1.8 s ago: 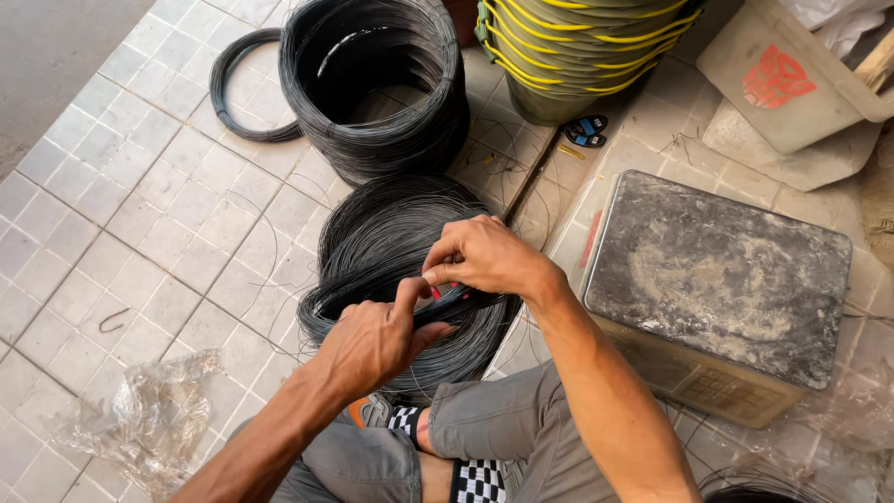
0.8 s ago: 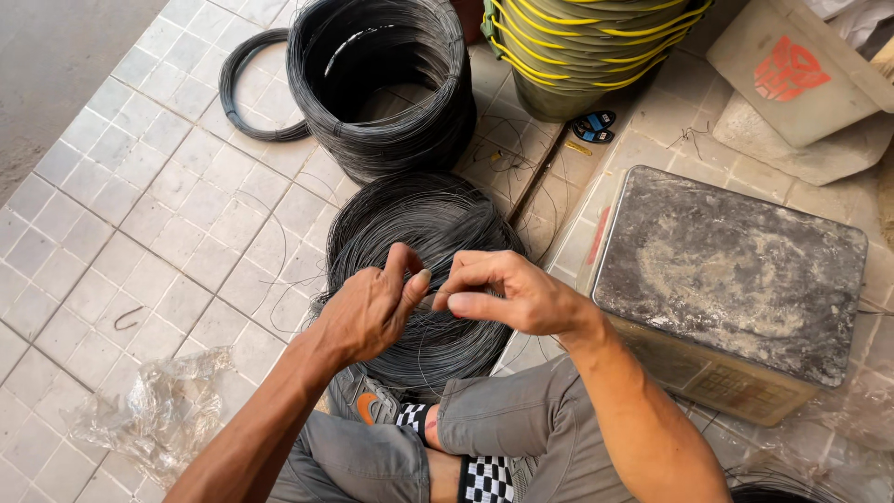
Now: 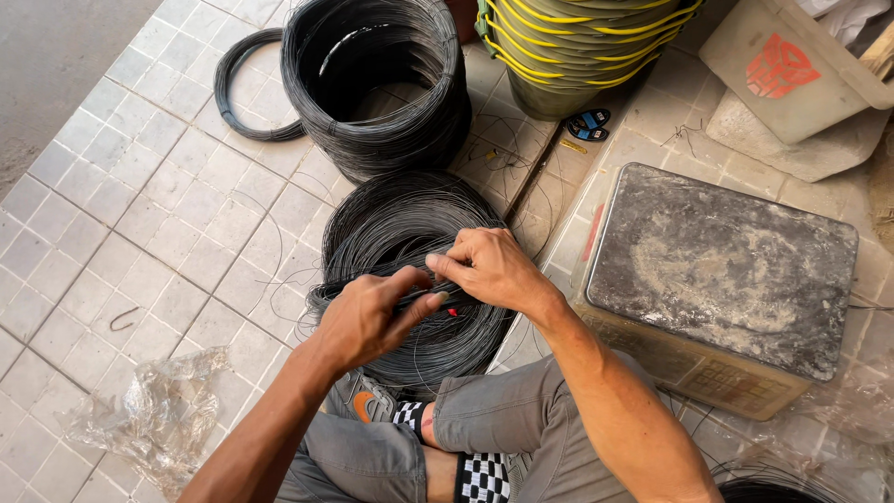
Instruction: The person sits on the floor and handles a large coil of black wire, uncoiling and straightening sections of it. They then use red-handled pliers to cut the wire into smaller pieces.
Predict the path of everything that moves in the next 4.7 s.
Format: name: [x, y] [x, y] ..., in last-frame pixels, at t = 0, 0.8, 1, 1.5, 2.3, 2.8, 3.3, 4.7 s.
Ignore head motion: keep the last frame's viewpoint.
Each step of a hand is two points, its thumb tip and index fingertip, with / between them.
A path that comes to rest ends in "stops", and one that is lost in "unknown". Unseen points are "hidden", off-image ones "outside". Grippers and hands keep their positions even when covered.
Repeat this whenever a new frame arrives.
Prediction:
loose hoop-shaped bundle of black wire: [402, 289] [409, 286] [408, 283] [402, 288] [400, 283] [408, 278] [400, 229] [426, 276]
left hand: [437, 300]/[427, 288] [401, 269]/[414, 254] [406, 273]/[417, 242] [416, 268]/[424, 228] [427, 261]/[418, 209] [457, 289]/[452, 224] [524, 382]/[519, 343] [377, 341]/[358, 335]
right hand: [429, 257]/[439, 278] [406, 261]/[428, 215] [411, 262]/[419, 262] [462, 334]/[435, 300] [412, 272]/[421, 246] [431, 311]/[445, 307] [472, 247]/[481, 241] [494, 220]/[457, 196]

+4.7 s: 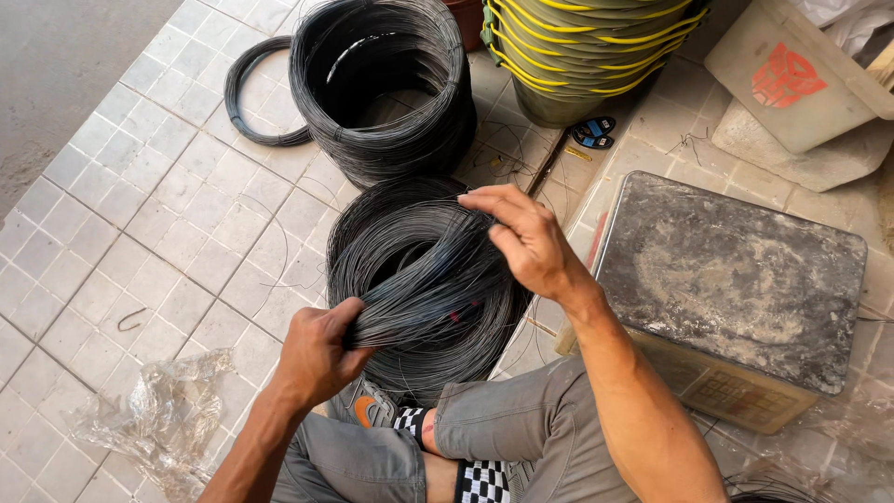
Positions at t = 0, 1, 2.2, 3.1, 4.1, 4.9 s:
loose hoop-shaped bundle of black wire: [426, 279] [407, 303] [434, 248] [389, 244] [380, 238] [199, 197]
left hand: [377, 343]/[358, 337] [358, 336]/[330, 334] [342, 320]/[431, 276] [364, 275]/[382, 295] [363, 236]/[357, 270] [226, 281]/[235, 316]
right hand: [494, 225]/[457, 200] [444, 274]/[425, 235] [458, 205]/[439, 230] [418, 213]/[388, 234] [461, 264]/[447, 290] [435, 392]/[386, 372]

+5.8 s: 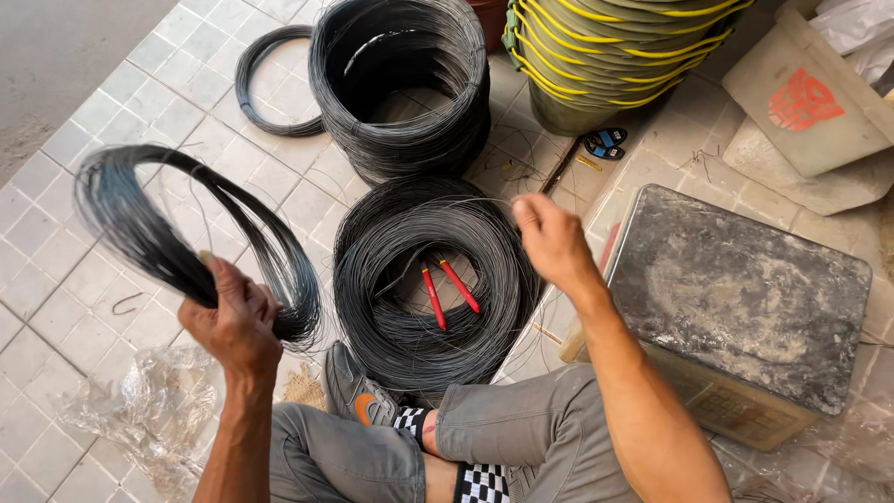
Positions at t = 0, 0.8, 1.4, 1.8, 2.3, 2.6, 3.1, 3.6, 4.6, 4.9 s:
loose hoop-shaped bundle of black wire: [198, 245] [375, 273] [369, 280] [396, 293] [399, 271] [415, 267] [429, 251] [434, 256] [442, 259] [448, 255]
left hand: [212, 253]/[250, 284] [293, 326]/[326, 347] [222, 321]/[359, 339] [277, 439]/[356, 372] [346, 331]/[351, 309] [370, 362]/[389, 227] [402, 274]/[385, 248] [428, 265]/[398, 262] [461, 264]/[443, 260] [465, 252]/[440, 249]
right hand: [520, 204]/[515, 203] [452, 241]/[467, 212] [430, 317]/[437, 220] [465, 250]/[452, 192] [458, 237]/[478, 241] [470, 237]/[481, 241] [463, 238]/[481, 240] [465, 233]/[484, 232] [467, 243]/[471, 242] [426, 284]/[422, 283]

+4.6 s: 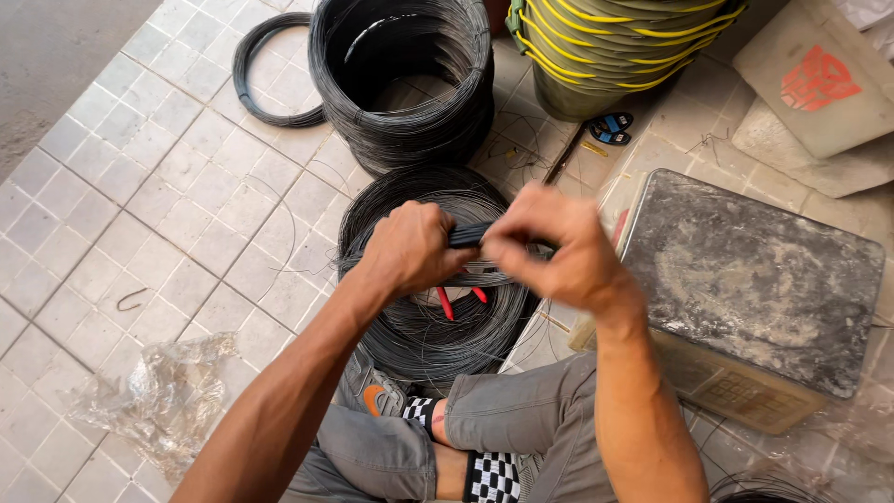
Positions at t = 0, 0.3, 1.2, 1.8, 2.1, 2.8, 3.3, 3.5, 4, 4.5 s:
loose hoop-shaped bundle of black wire: [454, 251] [459, 248] [459, 248] [462, 244] [468, 244] [478, 244] [481, 244] [479, 244] [482, 238] [477, 244]
left hand: [473, 257]/[455, 252] [477, 244]/[452, 242] [463, 187]/[472, 170] [480, 247]/[438, 136] [522, 250]/[461, 157] [512, 178]/[512, 169] [518, 178]/[515, 178] [507, 164]/[510, 162] [519, 166]/[508, 128] [511, 170]/[507, 142]
right hand: [482, 236]/[487, 234] [440, 278]/[437, 277] [433, 268]/[442, 249] [472, 213]/[472, 202] [486, 226]/[489, 216] [492, 247]/[507, 228] [496, 249]/[508, 232] [482, 264]/[496, 227] [508, 208]/[511, 213] [480, 259]/[503, 238]

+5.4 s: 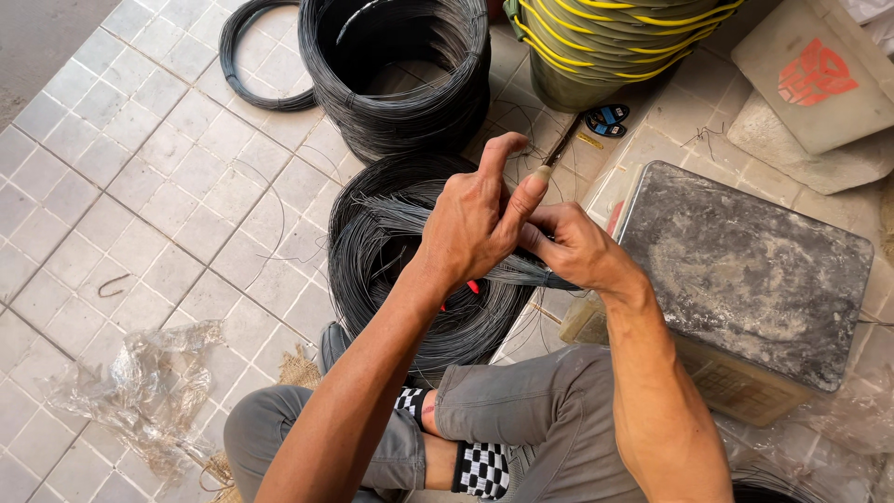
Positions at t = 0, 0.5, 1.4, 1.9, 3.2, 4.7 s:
loose hoop-shaped bundle of black wire: [475, 240] [474, 229] [478, 247] [460, 268] [442, 246] [440, 212]
left hand: [543, 181]/[527, 146] [508, 155]/[501, 134] [397, 224]/[425, 243] [355, 315]/[402, 308] [204, 257]/[376, 258] [349, 172]/[343, 201]
right hand: [517, 229]/[514, 252] [476, 242]/[494, 224] [527, 216]/[561, 229] [545, 187]/[570, 202] [554, 204]/[582, 227] [527, 195]/[541, 197]

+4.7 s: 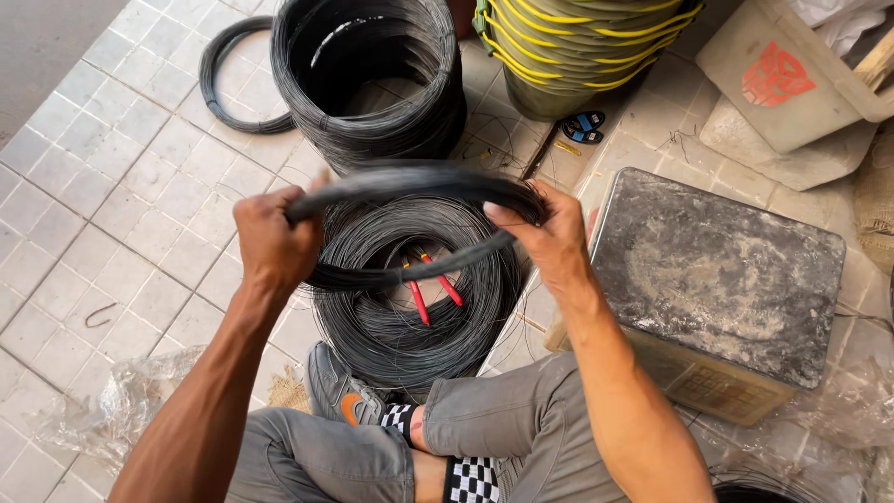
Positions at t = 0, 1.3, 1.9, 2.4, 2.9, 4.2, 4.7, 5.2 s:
loose hoop-shaped bundle of black wire: [412, 226] [366, 270] [373, 276] [401, 265] [406, 267] [399, 239] [403, 251] [400, 228]
left hand: [320, 191]/[316, 221] [333, 205]/[310, 242] [389, 239]/[363, 204] [163, 157]/[240, 144] [291, 319]/[347, 302] [207, 267]/[301, 216] [325, 240]/[312, 269] [303, 217]/[300, 239]
right hand: [495, 205]/[510, 207] [386, 299]/[424, 324] [434, 311]/[467, 323] [528, 299]/[553, 299] [499, 226]/[535, 243] [502, 242]/[537, 263] [483, 220]/[508, 243] [474, 211]/[488, 205]

